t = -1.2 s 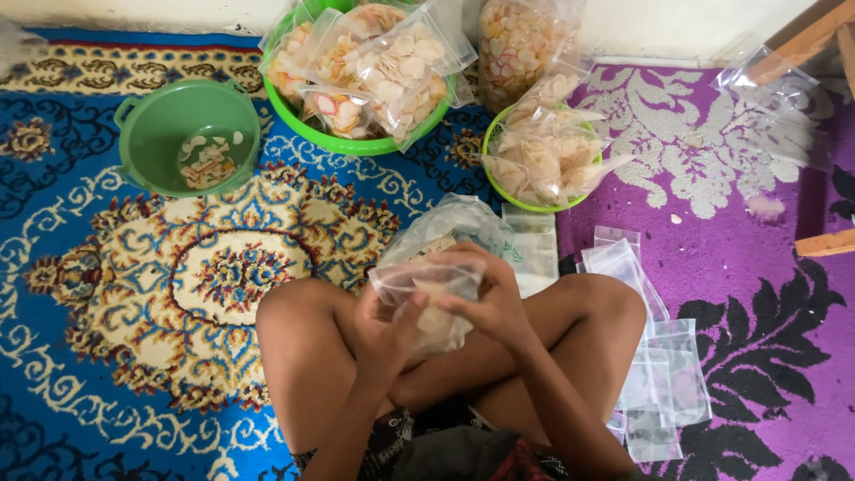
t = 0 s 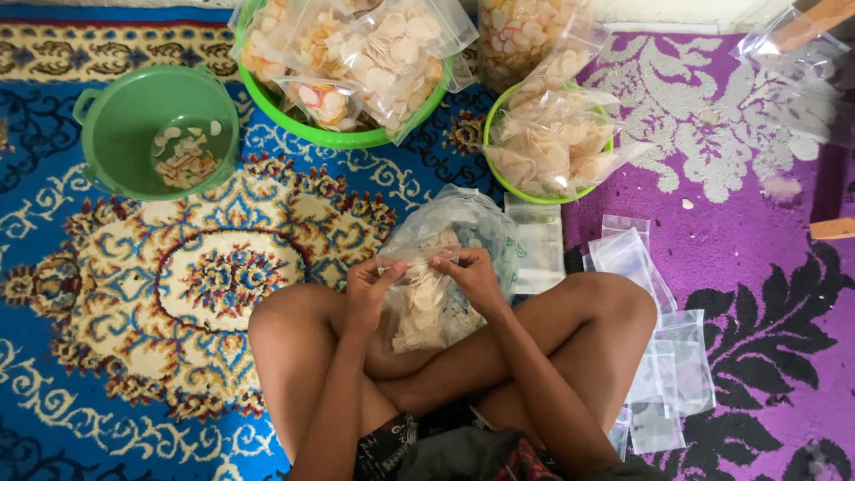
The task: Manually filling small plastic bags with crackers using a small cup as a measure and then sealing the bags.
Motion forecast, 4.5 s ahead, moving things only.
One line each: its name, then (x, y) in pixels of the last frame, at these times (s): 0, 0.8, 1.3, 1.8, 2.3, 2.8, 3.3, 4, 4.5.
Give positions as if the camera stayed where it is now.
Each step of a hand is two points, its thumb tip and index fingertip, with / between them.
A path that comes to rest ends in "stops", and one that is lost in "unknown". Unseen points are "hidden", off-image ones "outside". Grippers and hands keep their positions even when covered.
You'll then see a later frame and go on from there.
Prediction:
small clear zip bag of pale crackers: (418, 302) (421, 303) (419, 296) (423, 290) (436, 289) (426, 299) (428, 297) (421, 296) (424, 290)
left hand: (406, 264)/(405, 268) (414, 271)/(410, 273) (394, 257)/(393, 262) (399, 259)/(409, 260) (442, 279)/(427, 257) (423, 266)/(423, 271) (442, 274)/(434, 273) (438, 273)/(433, 270) (413, 272)/(406, 270)
right hand: (431, 257)/(430, 266) (427, 267)/(425, 262) (436, 253)/(432, 255) (445, 250)/(436, 256) (470, 267)/(446, 250) (442, 266)/(443, 262) (443, 269)/(446, 267) (441, 266)/(454, 277) (443, 257)/(447, 259)

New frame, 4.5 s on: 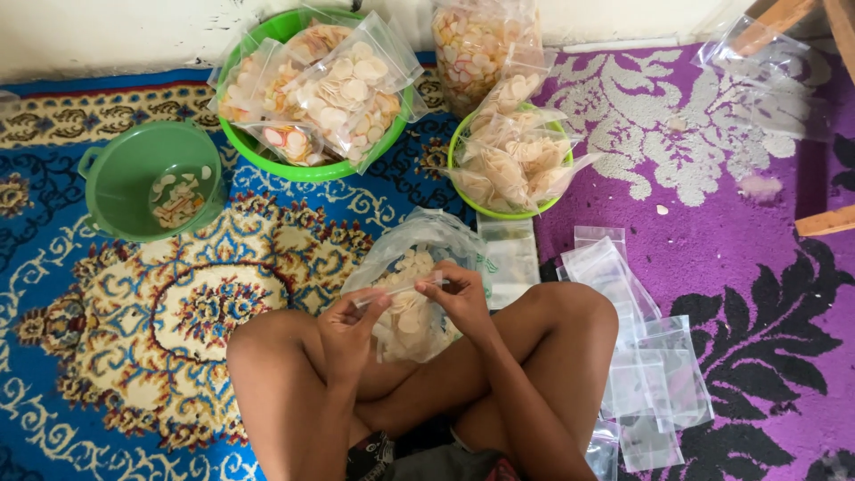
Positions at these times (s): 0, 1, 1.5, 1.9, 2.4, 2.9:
small clear zip bag of pale crackers: (403, 318) (395, 290) (397, 290) (399, 86) (392, 91) (368, 97)
dark green basin with handles: (155, 180) (155, 180) (155, 180) (155, 180) (187, 182) (216, 245)
left hand: (388, 300)/(381, 299) (360, 301)/(358, 289) (367, 309)/(367, 306) (225, 269)/(214, 269) (189, 237)/(174, 240) (212, 304)/(208, 310)
right hand: (416, 284)/(421, 286) (406, 304)/(413, 307) (397, 306)/(406, 305) (420, 102)/(422, 86) (387, 39)/(406, 18) (387, 60)/(416, 45)

